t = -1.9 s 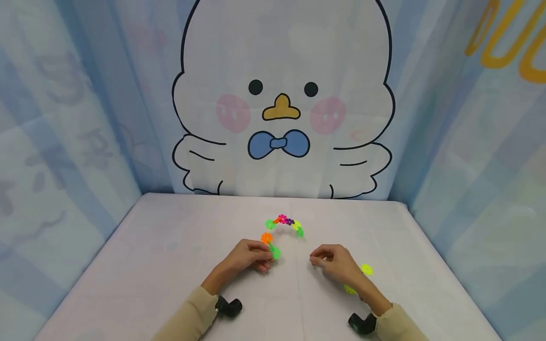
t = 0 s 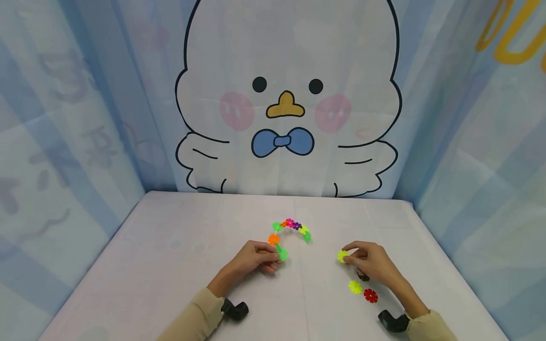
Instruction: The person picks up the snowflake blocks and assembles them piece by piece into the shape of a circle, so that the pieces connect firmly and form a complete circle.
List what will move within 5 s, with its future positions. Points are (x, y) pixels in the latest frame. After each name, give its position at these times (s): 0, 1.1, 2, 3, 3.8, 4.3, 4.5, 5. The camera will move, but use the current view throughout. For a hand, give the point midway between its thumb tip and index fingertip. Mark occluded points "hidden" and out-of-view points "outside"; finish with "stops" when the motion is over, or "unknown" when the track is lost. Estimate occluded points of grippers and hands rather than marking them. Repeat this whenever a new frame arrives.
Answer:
yellow snowflake block: (343, 257) (296, 256) (292, 258) stops
right hand: (343, 255) (297, 255) (294, 256) (293, 258) (353, 263) (361, 272) stops

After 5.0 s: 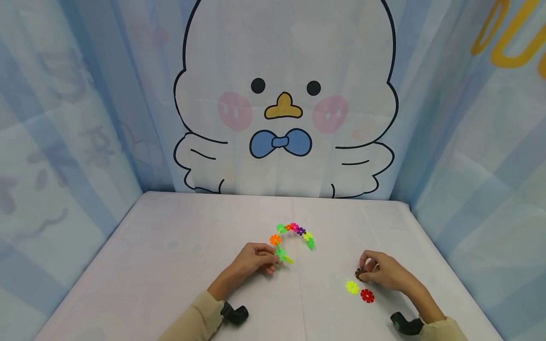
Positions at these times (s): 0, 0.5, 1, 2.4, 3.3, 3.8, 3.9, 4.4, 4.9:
brown snowflake block: (360, 273) (352, 263) (317, 264) (295, 263) (292, 263) stops
right hand: (360, 272) (349, 263) (317, 259) (297, 260) stops

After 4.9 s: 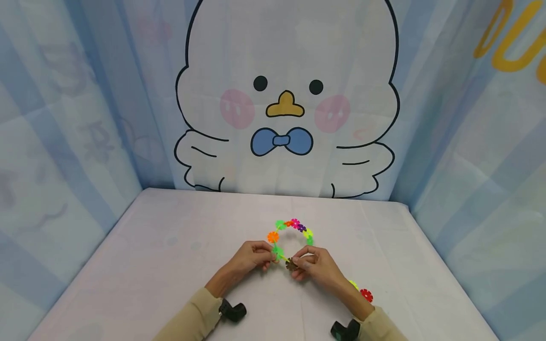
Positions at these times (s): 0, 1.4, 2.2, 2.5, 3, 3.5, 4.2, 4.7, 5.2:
yellow snowflake block: (353, 285) hidden (350, 286) (351, 284) (347, 282) (317, 264) (301, 261) stops
left hand: (277, 255) (288, 263) stops
right hand: (294, 259) (301, 257) (351, 287) (351, 285) (346, 280) (318, 262) (304, 260) (300, 261) (299, 262)

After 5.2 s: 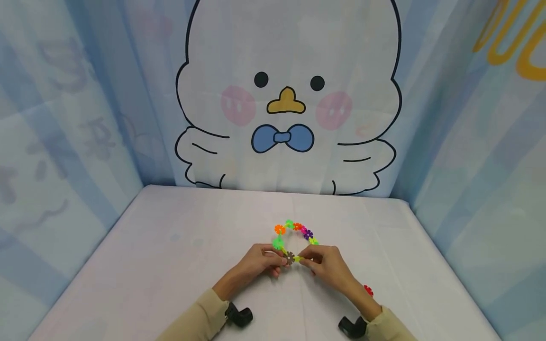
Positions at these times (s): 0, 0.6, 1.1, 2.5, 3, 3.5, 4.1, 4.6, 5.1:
red snowflake block: (368, 291) (368, 291) (368, 291) (364, 295) (363, 293) (360, 291) (334, 276) (314, 266) (307, 264)
right hand: (299, 259) (299, 260) (297, 260) (365, 291) (360, 293) (357, 290) (335, 271) (315, 260) (309, 258)

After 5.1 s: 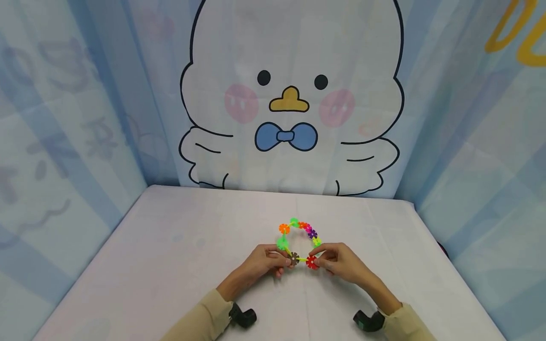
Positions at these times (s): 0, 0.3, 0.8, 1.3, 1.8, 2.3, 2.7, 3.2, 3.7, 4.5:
yellow snowflake block: (288, 251) (288, 251) (288, 253) (287, 252) (285, 244) (284, 242) stops
brown snowflake block: (293, 258) (293, 259) (293, 260) (292, 258) (287, 252) (284, 251) stops
yellow snowflake block: (303, 260) (301, 261) (301, 263) (300, 261) (295, 257) (291, 258) stops
red snowflake block: (312, 262) (312, 263) (311, 265) (309, 263) (303, 261) (298, 263) (297, 263) stops
right hand: (314, 257) (313, 258) (313, 260) (310, 259) (306, 259) (306, 257) (323, 248) (319, 252) stops

